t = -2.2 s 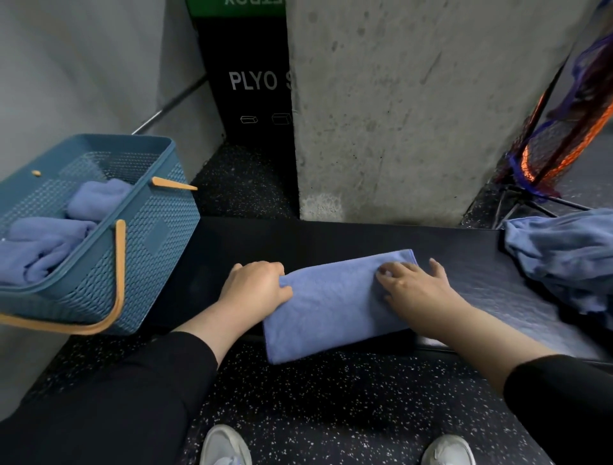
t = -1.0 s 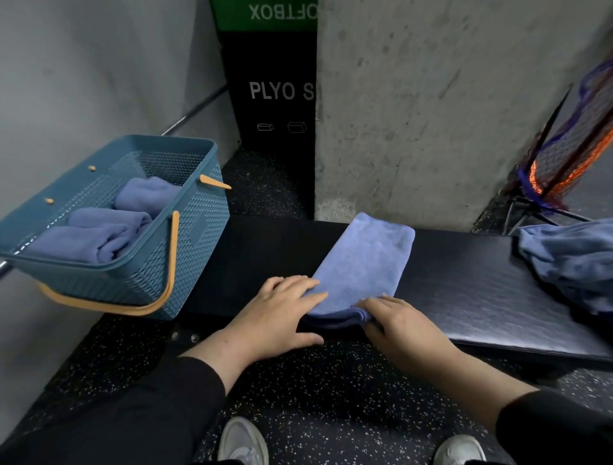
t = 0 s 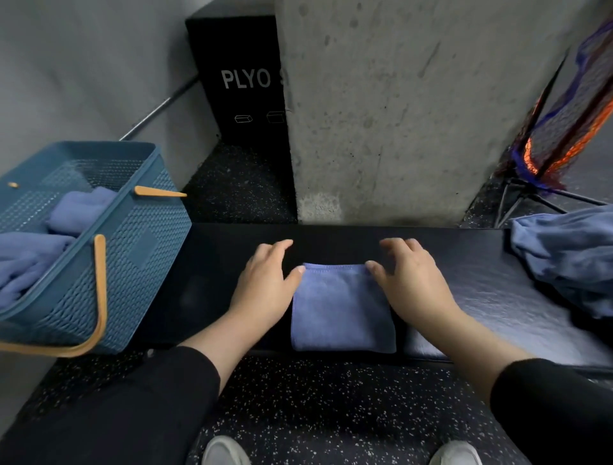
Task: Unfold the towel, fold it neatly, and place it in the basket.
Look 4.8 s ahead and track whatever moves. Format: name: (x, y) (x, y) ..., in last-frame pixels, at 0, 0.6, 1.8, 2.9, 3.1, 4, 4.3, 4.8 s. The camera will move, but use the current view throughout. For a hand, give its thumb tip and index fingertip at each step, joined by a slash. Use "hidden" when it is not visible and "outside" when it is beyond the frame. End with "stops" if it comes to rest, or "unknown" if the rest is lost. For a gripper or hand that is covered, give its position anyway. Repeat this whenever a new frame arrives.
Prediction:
blue microfiber towel: (342, 308) (341, 309) (342, 297) (300, 277) (285, 277) (193, 256) (192, 259) (190, 266)
left hand: (301, 266)/(291, 241) (321, 317)/(317, 276) (322, 296)/(331, 272) (287, 252)/(292, 254) (275, 245)/(277, 243) (177, 315)/(171, 272) (171, 316)/(175, 284) (202, 268)/(207, 243)
right hand: (369, 264)/(381, 248) (366, 324)/(355, 285) (362, 289)/(350, 278) (297, 303)/(299, 254) (274, 272)/(281, 257) (195, 266)/(203, 274) (197, 263)/(197, 247) (257, 267)/(256, 256)

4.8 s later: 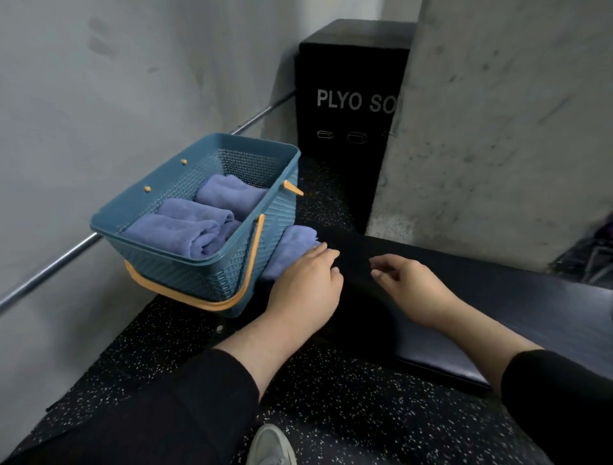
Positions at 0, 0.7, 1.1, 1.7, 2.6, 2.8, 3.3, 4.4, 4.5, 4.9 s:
blue towel with Yoga Fitness logo: outside outside outside outside (584, 318) (590, 331) (559, 323) (595, 330) (598, 332) (564, 315)
left hand: (334, 261)/(336, 241) (603, 308)/(588, 291) (596, 316)/(583, 299) outside (450, 209)/(446, 205) (529, 245)/(525, 235) (451, 202)/(463, 216) (544, 256)/(537, 230) (550, 264)/(548, 240) (496, 203)/(499, 220)
right hand: (372, 271)/(368, 261) outside outside outside (566, 206)/(555, 208) (536, 209)/(525, 220) (510, 273)/(531, 283) (555, 207)/(545, 263) (557, 200)/(538, 264) (518, 242)/(516, 249)

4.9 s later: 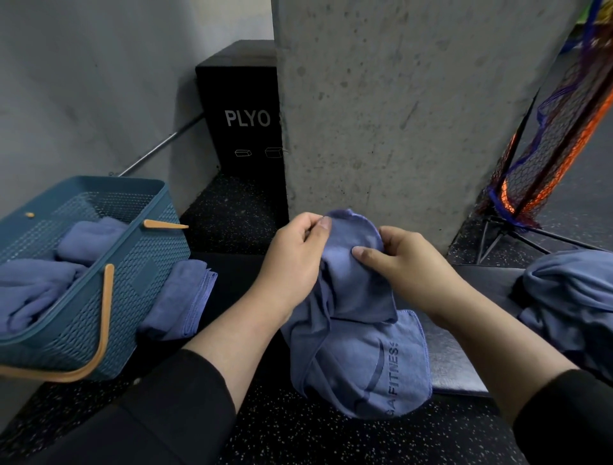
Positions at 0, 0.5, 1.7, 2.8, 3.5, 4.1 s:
blue towel with Yoga Fitness logo: (356, 324) (338, 328) (355, 287) (353, 333) stops
left hand: (327, 218)/(335, 232) (247, 192)/(260, 219) (269, 164)/(276, 168) (343, 326)/(345, 293) (327, 300)/(326, 276) (314, 292)/(305, 260)
right hand: (352, 250)/(357, 256) (393, 311)/(403, 315) (443, 163)/(436, 160) (398, 286)/(411, 293) (396, 274)/(398, 270) (398, 285)/(406, 262)

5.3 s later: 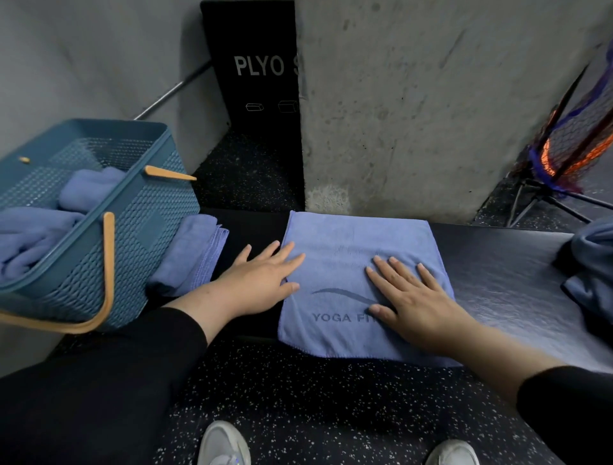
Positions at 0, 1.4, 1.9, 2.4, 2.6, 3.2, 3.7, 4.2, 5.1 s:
blue towel with Yoga Fitness logo: (356, 285) (365, 283) (363, 303) (361, 285) (359, 286) (371, 298) (358, 289) (365, 297) (364, 296)
left hand: (294, 281)/(302, 252) (285, 324)/(274, 339) (275, 293)/(267, 311) (299, 241)/(294, 254) (298, 237)/(293, 251) (296, 248)/(277, 264) (285, 253)/(285, 254) (284, 281)/(283, 275) (291, 227)/(285, 243)
right hand: (377, 305)/(369, 263) (462, 337)/(462, 339) (459, 291)/(456, 303) (424, 252)/(418, 257) (422, 257)/(416, 263) (440, 249)/(437, 260) (406, 274)/(398, 280) (423, 295)/(429, 310) (415, 236)/(409, 243)

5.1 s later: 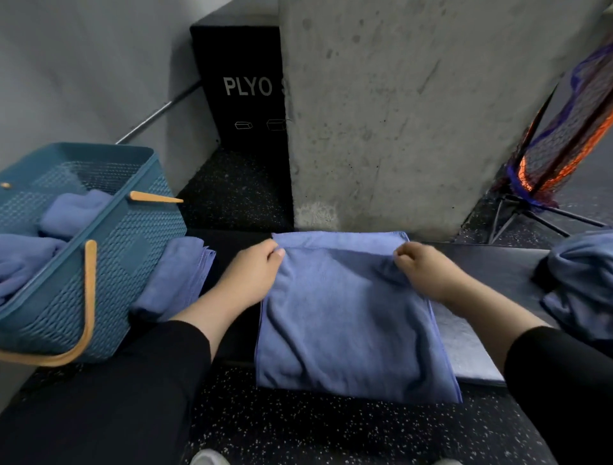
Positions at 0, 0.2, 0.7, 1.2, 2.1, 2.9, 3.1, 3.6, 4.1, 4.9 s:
blue towel with Yoga Fitness logo: (351, 316) (351, 326) (350, 325) (350, 327) (367, 290) (371, 306) (352, 277) (347, 294) (351, 296) (355, 295)
left hand: (278, 248)/(271, 265) (282, 256)/(274, 271) (267, 241)/(261, 260) (280, 252)/(282, 249) (212, 196)/(224, 202) (242, 175)/(252, 193) (265, 184)/(260, 180) (313, 298)/(312, 266) (298, 345)/(294, 319) (273, 326)/(264, 338)
right hand: (399, 256)/(394, 263) (410, 264)/(406, 276) (412, 248)/(409, 253) (407, 269)/(405, 256) (511, 198)/(534, 210) (497, 176)/(502, 186) (432, 199)/(445, 195) (366, 314)/(371, 277) (419, 367)/(415, 340) (453, 334)/(468, 350)

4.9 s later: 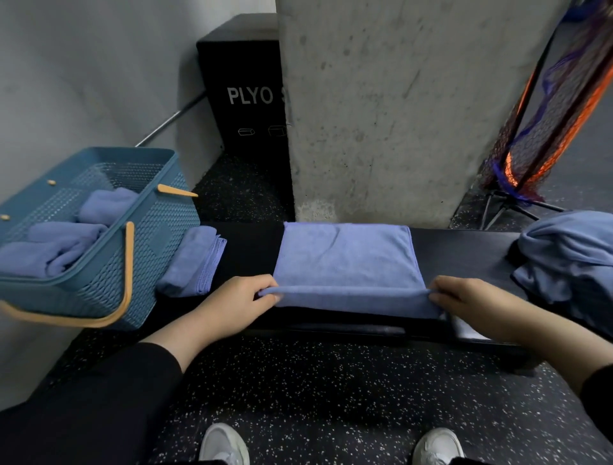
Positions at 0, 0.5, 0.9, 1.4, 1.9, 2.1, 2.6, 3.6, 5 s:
blue towel with Yoga Fitness logo: (349, 271) (349, 291) (344, 286) (340, 278) (337, 280) (334, 283) (333, 275) (339, 280) (342, 277)
left hand: (278, 295)/(272, 305) (271, 267)/(266, 278) (274, 241)/(272, 229) (303, 279)/(303, 257) (292, 303)/(290, 284) (284, 316)/(289, 299) (283, 335)/(294, 305) (314, 290)/(313, 290) (325, 314)/(324, 272)
right hand: (430, 298)/(441, 308) (433, 264)/(425, 263) (404, 239)/(407, 231) (369, 288)/(364, 272) (342, 321)/(324, 312) (343, 365)/(319, 319) (327, 315)/(332, 321) (368, 286)/(379, 303) (366, 301)/(361, 287)

